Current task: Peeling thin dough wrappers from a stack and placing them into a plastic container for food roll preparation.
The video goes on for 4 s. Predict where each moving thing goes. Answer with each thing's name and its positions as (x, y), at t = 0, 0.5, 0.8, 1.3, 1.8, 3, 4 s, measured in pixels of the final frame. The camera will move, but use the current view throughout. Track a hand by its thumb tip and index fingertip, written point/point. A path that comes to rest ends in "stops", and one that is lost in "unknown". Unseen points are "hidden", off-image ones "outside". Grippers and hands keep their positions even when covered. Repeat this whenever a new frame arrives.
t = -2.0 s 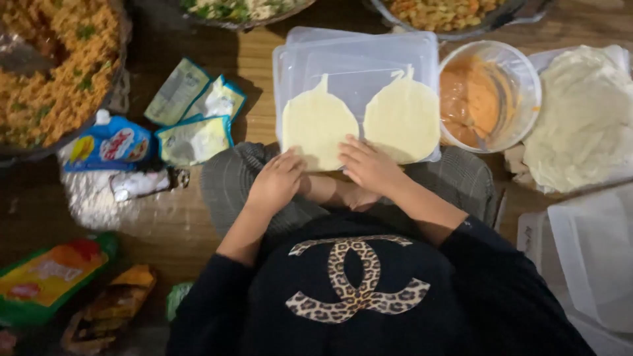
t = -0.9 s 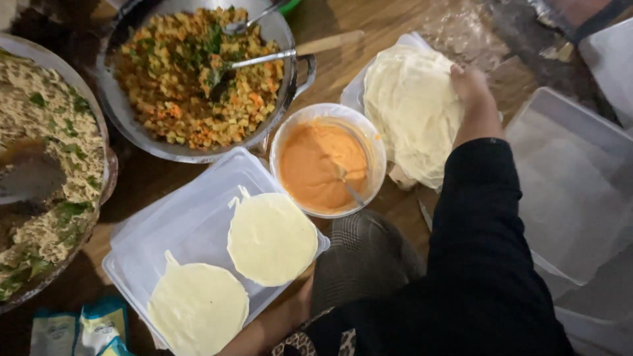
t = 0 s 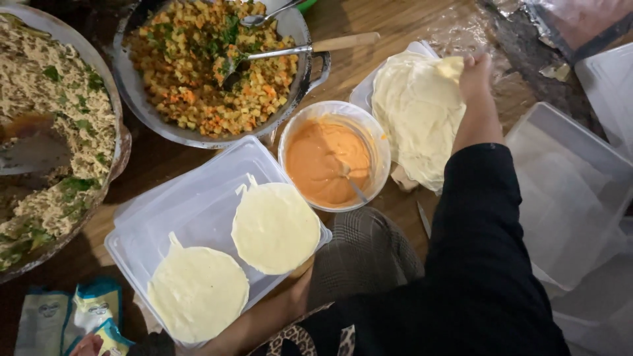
thin round dough wrapper: (431, 94) (389, 114) (293, 224) (258, 279) (269, 275) (276, 278) (248, 175)
right hand: (471, 58)/(472, 62) (416, 78)/(417, 91) (281, 221)/(282, 222) (257, 281)/(248, 265) (286, 273)/(266, 280) (260, 294)/(262, 285) (262, 198)/(259, 195)

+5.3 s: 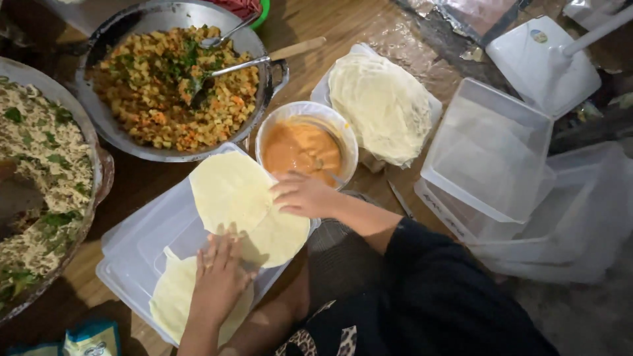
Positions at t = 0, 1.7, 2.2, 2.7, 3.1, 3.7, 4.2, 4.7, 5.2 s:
thin round dough wrapper: hidden (410, 88) (380, 76) (288, 116) (236, 254) (253, 285) (244, 261) (149, 239) (161, 243)
right hand: (282, 208)/(278, 203) (420, 71)/(424, 75) (403, 48)/(398, 47) (296, 85)/(244, 99) (239, 224)/(233, 223) (236, 291)/(227, 282) (228, 269)/(227, 254) (137, 240)/(144, 239) (182, 277)/(183, 268)

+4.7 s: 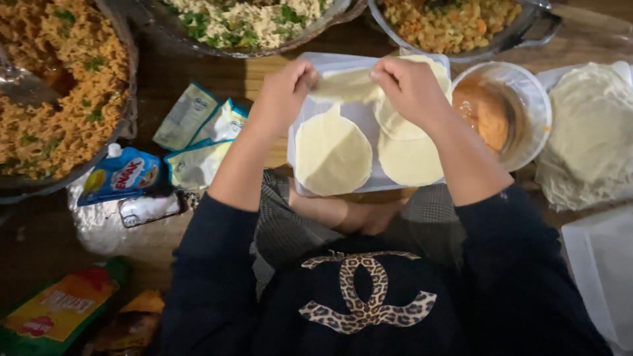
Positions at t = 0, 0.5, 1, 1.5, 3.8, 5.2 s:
thin round dough wrapper: (343, 87) (325, 99) (323, 102) stops
left hand: (310, 80)/(314, 82) (308, 133)/(301, 134) (305, 146)/(299, 138) (284, 126)/(283, 119) unknown
right hand: (375, 76)/(374, 80) (341, 134)/(345, 128) (343, 87)/(347, 87) (352, 53)/(357, 55) outside (628, 137)/outside

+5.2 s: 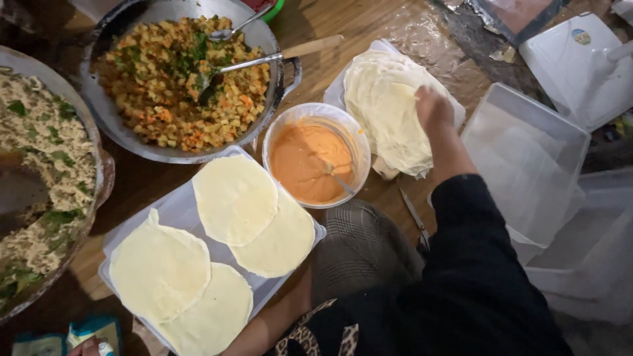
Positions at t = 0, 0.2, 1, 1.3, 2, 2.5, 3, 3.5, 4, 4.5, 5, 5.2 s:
thin round dough wrapper: (401, 104) (402, 119) (375, 224) (294, 295) (240, 283) (244, 270) (249, 273) stops
right hand: (420, 99)/(421, 95) (419, 122)/(419, 107) (374, 222)/(374, 218) (290, 338)/(279, 324) (243, 303)/(251, 296) (285, 303)/(275, 298) (326, 209)/(324, 195) (400, 78)/(406, 76) (418, 74)/(428, 72) (424, 58)/(430, 63) (417, 84)/(422, 77) (421, 101)/(415, 89)

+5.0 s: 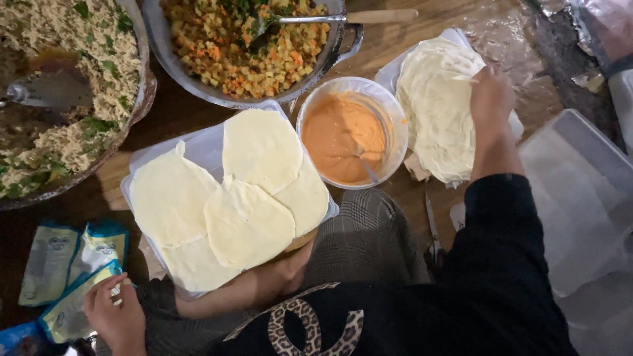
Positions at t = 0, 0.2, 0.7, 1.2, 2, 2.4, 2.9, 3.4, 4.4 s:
thin round dough wrapper: (450, 99) (449, 108) (428, 183) (283, 275) (197, 190) (218, 187) (219, 175) (191, 164) (181, 166)
left hand: (122, 279)/(125, 277) (120, 284)/(123, 281) (187, 269)/(183, 257) (246, 278)/(246, 262) (141, 213)/(140, 221) (198, 235)/(192, 230) (194, 193)/(194, 191) (145, 172)/(155, 170) (165, 204)/(173, 210)
right hand: (475, 84)/(483, 78) (473, 103)/(471, 88) (433, 160)/(432, 154) (276, 286)/(283, 275) (214, 190)/(216, 183) (232, 224)/(234, 220) (238, 184)/(233, 175) (197, 152)/(194, 154) (213, 179)/(231, 188)

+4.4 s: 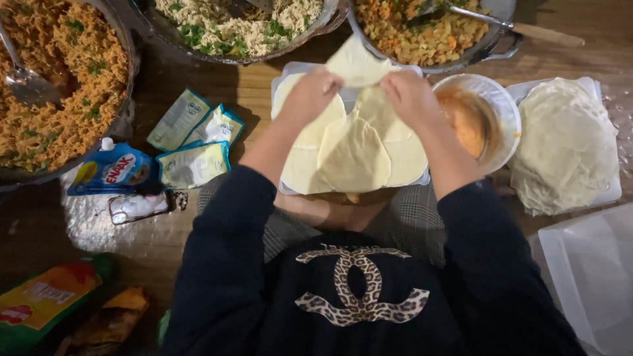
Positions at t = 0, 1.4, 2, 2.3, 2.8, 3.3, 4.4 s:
translucent plastic lid: (350, 129) (348, 135) (356, 132) (389, 96) (410, 84) (395, 70) outside
thin round dough wrapper: (304, 170) (304, 170) (302, 185) (315, 166) (371, 134) (375, 137) outside
thin round dough wrapper: (405, 160) (405, 160) (425, 167) (482, 122) (499, 68) (485, 50) (477, 1)
thin round dough wrapper: (386, 109) (386, 109) (417, 96) (452, 39) (454, 18) outside outside
thin round dough wrapper: (307, 114) (307, 114) (295, 113) (301, 85) (335, 60) (323, 56) hidden
thin round dough wrapper: (354, 153) (354, 153) (363, 176) (392, 146) (434, 105) (431, 97) hidden
thin round dough wrapper: (358, 65) (350, 112) (358, 105) (377, 66) (404, 38) (392, 25) outside
left hand: (341, 85)/(340, 94) (280, 156)/(269, 147) (274, 155)/(274, 142) (282, 133)/(313, 121) (330, 102)/(341, 84) (331, 115)/(329, 87) (273, 69)/(268, 63)
right hand: (384, 82)/(390, 97) (428, 152)/(430, 146) (444, 147)/(434, 136) (448, 156)/(426, 130) (412, 147)/(410, 114) (349, 186)/(371, 141) (487, 20)/outside

